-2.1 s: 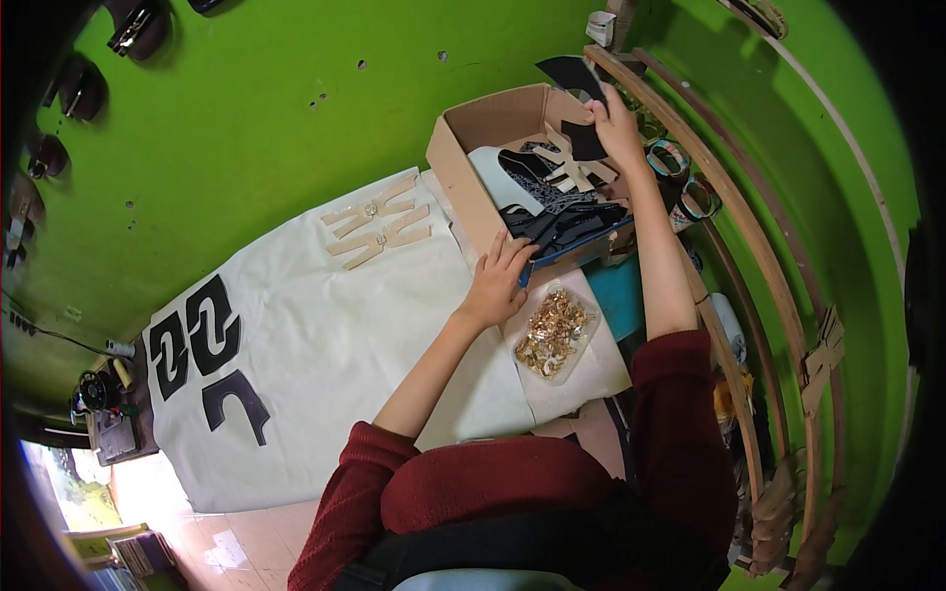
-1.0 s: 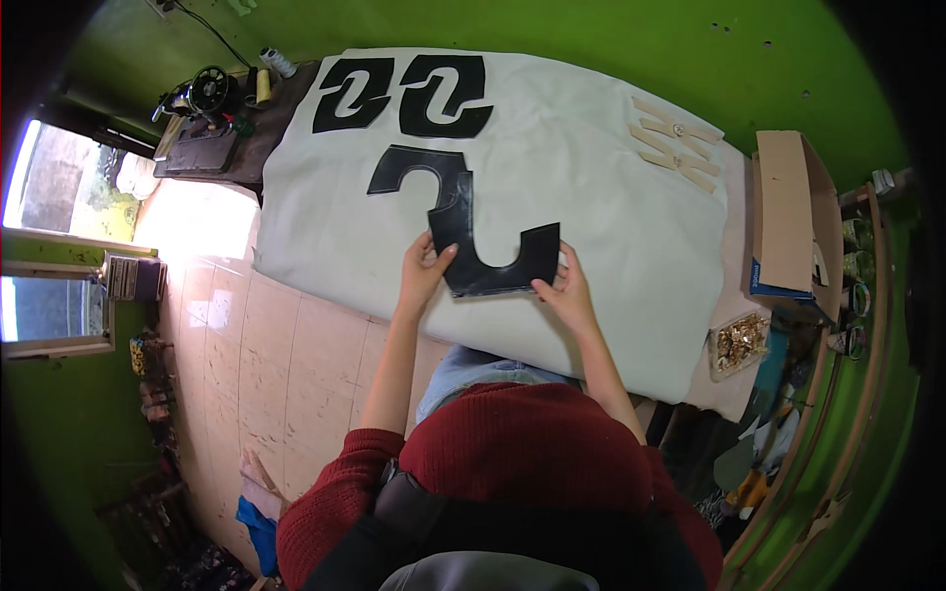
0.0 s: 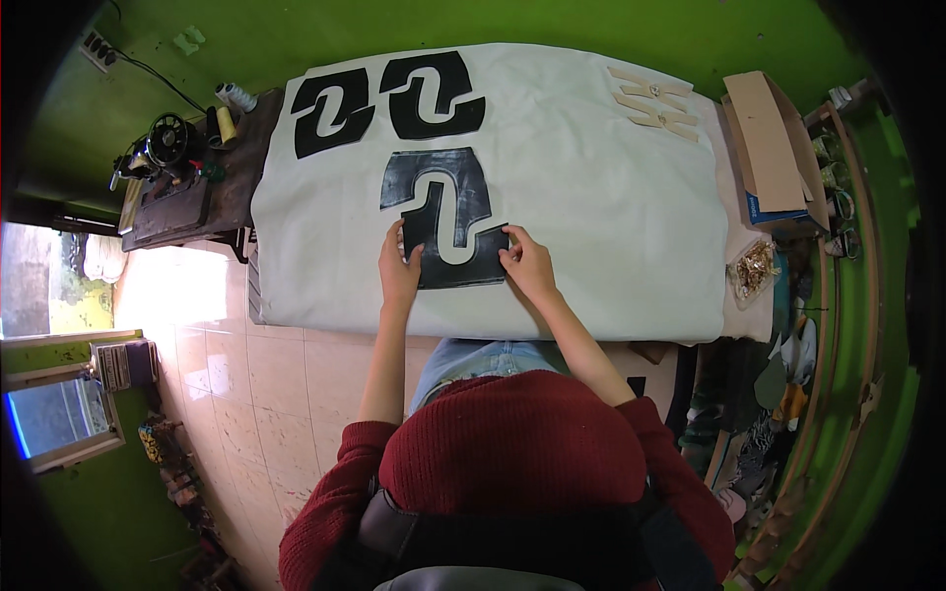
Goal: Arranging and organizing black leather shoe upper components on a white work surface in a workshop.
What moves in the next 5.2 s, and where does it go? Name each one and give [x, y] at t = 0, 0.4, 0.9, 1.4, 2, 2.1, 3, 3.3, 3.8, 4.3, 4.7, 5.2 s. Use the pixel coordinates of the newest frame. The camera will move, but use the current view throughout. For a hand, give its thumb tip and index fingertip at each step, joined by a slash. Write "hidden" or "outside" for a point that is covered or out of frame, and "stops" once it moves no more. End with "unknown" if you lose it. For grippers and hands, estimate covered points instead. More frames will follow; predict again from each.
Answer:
black U-shaped leather upper: hidden hidden hidden hidden hidden hidden hidden hidden [813, 134] [670, 166] [511, 298] [373, 257]
black U-shaped leather upper: hidden hidden hidden hidden hidden hidden hidden hidden [819, 140] [684, 174] [514, 311] [370, 266]
left hand: [421, 248]/[400, 220] [422, 245]/[408, 224] [418, 248]/[409, 222] [444, 249]/[424, 219] [428, 245]/[412, 218] [412, 238]/[397, 215] [779, 249]/[793, 222] [756, 243]/[767, 215] [757, 217]/[751, 187] [645, 204]/[629, 177] [479, 338]/[473, 301] [327, 308]/[315, 288]
right hand: [502, 254]/[505, 231] [501, 255]/[504, 239] [499, 260]/[501, 243] [478, 264]/[490, 232] [464, 269]/[475, 236] [480, 256]/[483, 235] [784, 159]/[778, 153] [751, 147]/[747, 144] [817, 168]/[814, 160] [663, 233]/[657, 223] [517, 321]/[518, 241] [383, 275]/[395, 224]

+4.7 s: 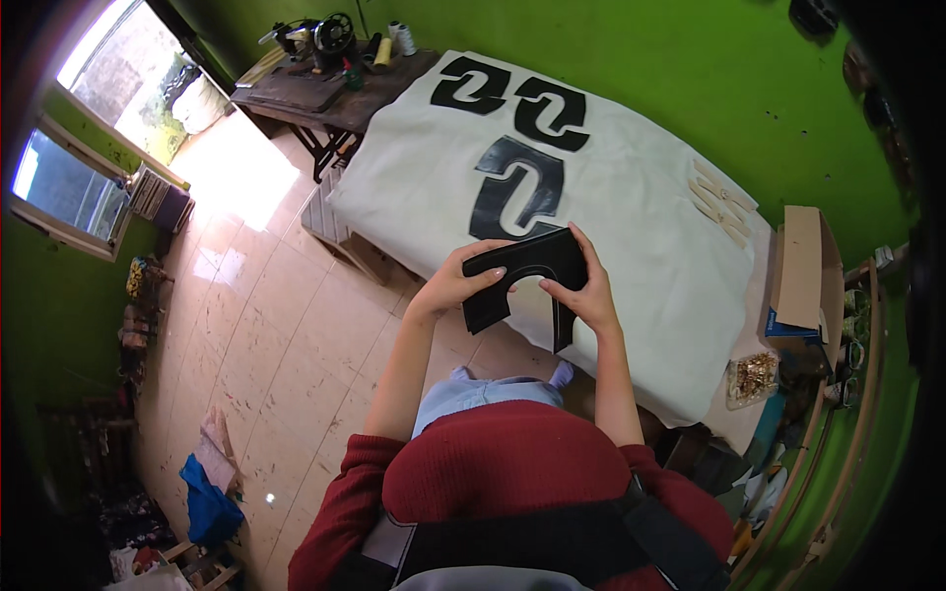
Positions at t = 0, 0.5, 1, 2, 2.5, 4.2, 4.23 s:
black U-shaped leather upper: [547, 254] [453, 188] [407, 187] [409, 178] [472, 146] stops
black U-shaped leather upper: [547, 257] [450, 189] [406, 188] stops
left hand: [506, 273]/[515, 248] [393, 209]/[391, 194] [367, 197]/[363, 186] [442, 153]/[449, 130] [411, 111]/[428, 125] [441, 159]/[448, 136] [441, 157]/[449, 134]
right hand: [541, 284]/[569, 224] [451, 209]/[480, 180] [414, 206]/[428, 196] [425, 190]/[431, 184] [481, 158]/[494, 154] [465, 165]/[471, 157] [465, 171]/[469, 164]

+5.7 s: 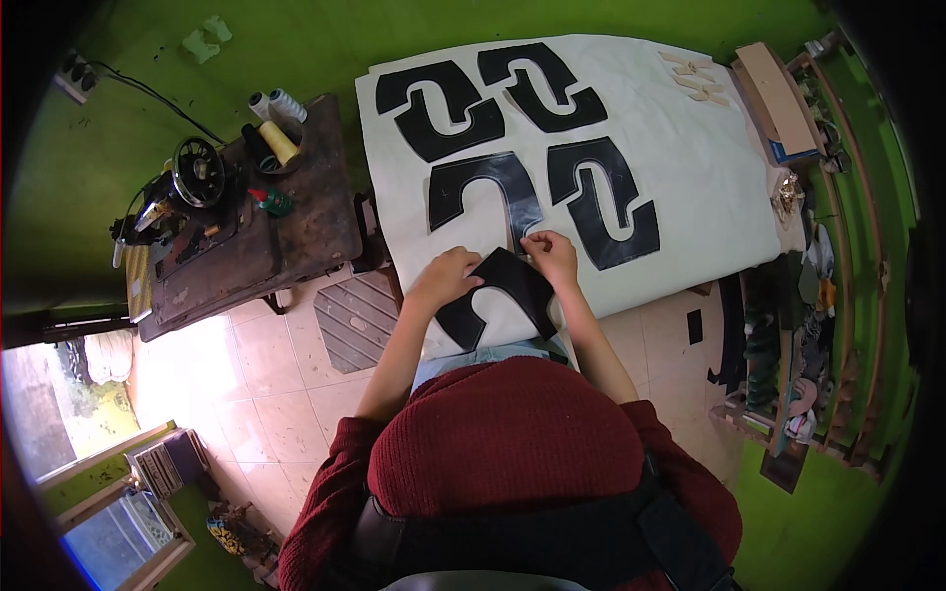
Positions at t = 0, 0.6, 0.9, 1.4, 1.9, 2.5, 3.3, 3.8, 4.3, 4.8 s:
glossy black U-shaped leather upper: [603, 154] [603, 154] [603, 154] [603, 154] [603, 154] [603, 154] [603, 154] [603, 154] [600, 156] [580, 147]
black U-shaped leather upper: [501, 170] [501, 170] [501, 170] [485, 169] [471, 170] [464, 172] [466, 174] [478, 171] stops
black U-shaped leather upper: [503, 270] [487, 230] [484, 232] [480, 234] [488, 263] [473, 256] stops
left hand: [479, 281]/[475, 266] [466, 241]/[462, 227] [462, 239]/[457, 228] [458, 243]/[455, 235] [476, 270]/[477, 270] [440, 210]/[430, 179] [441, 211]/[427, 182] [435, 203]/[425, 181] [552, 213]/[538, 183] [529, 191]/[521, 174]
right hand: [526, 240]/[533, 238] [527, 235]/[531, 231] [529, 236]/[538, 218] [493, 203]/[494, 170] [487, 196]/[481, 177] [475, 201]/[471, 181] [475, 206]/[472, 178] [541, 196]/[544, 173] [603, 188]/[622, 163] [579, 184]/[594, 158]

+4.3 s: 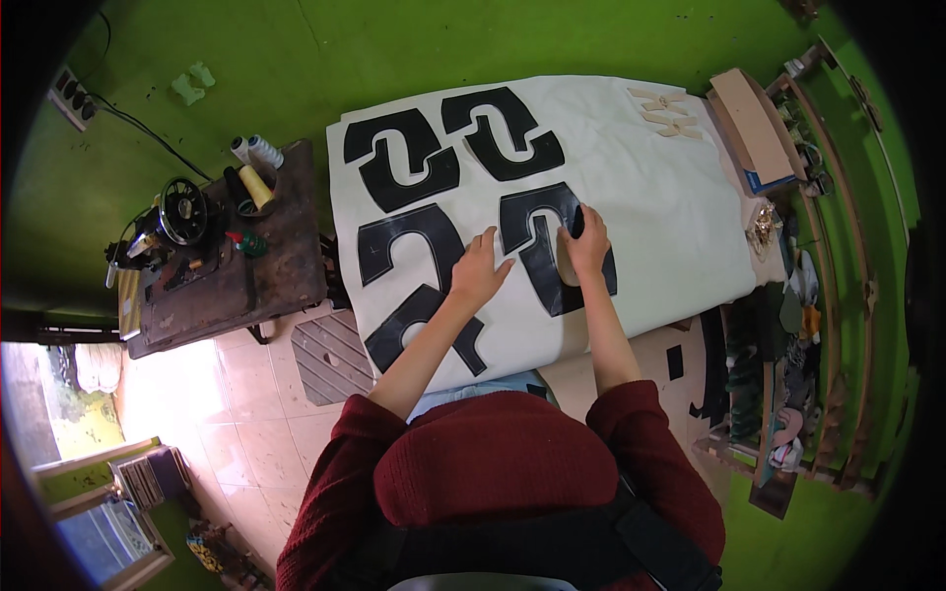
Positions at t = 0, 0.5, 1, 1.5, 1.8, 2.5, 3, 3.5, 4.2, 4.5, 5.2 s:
glossy black U-shaped leather upper: [559, 295] [559, 295] [559, 295] [559, 295] [559, 295] [559, 295] [549, 298] [527, 294] [537, 301] stops
glossy black U-shaped leather upper: [559, 199] [534, 193] [535, 198] [533, 197] [528, 195] [536, 197] stops
left hand: [506, 259]/[492, 229] [483, 239]/[476, 221] [479, 252]/[473, 230] [506, 240]/[501, 203] [502, 238]/[499, 204] [505, 239]/[495, 204] [505, 234]/[505, 205] [494, 241]/[493, 200] [505, 250]/[495, 199] [506, 250]/[496, 199] [399, 276]/[390, 258]
right hand: [563, 231]/[583, 205] [537, 228]/[552, 202] [534, 233]/[548, 210] [531, 232]/[539, 207] [532, 230]/[530, 200] [553, 257]/[562, 224] [539, 323]/[551, 284] [513, 315]/[528, 280] [542, 299]/[553, 273] [557, 278]/[578, 251] [531, 304]/[526, 292]

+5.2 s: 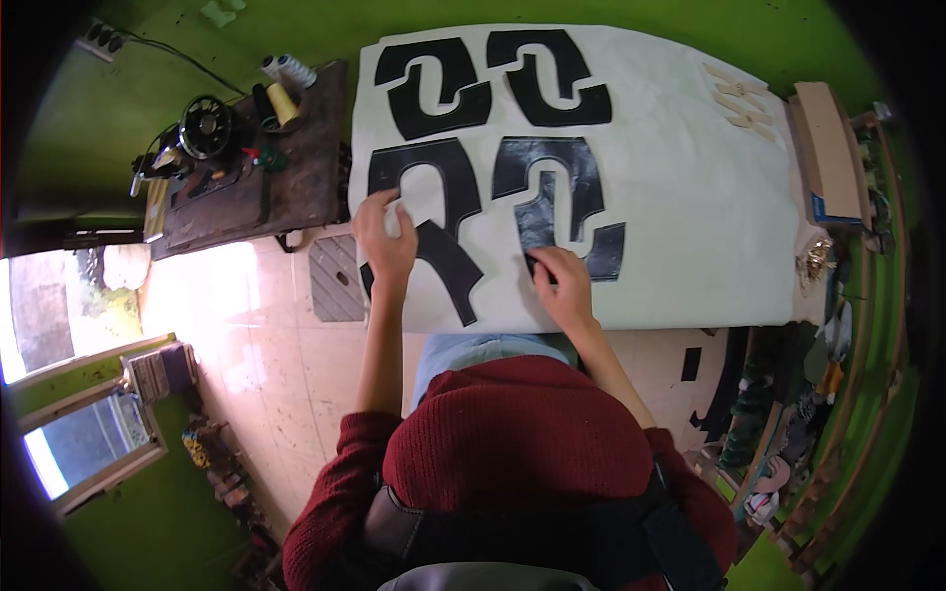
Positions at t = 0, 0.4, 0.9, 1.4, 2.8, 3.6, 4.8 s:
black U-shaped leather upper: [433, 244] [428, 243] [383, 301] [409, 264] [425, 271] stops
left hand: [403, 211]/[396, 191] [390, 277]/[361, 256] [388, 294]/[386, 268] [403, 238]/[410, 239] [423, 272]/[404, 231] [434, 264]/[419, 226] [436, 263]/[424, 226]
right hand: [539, 267]/[537, 253] [462, 288]/[473, 243] [434, 284]/[427, 270] [482, 250]/[513, 230] [493, 243]/[505, 227] [463, 257]/[486, 227] [465, 265]/[483, 239]

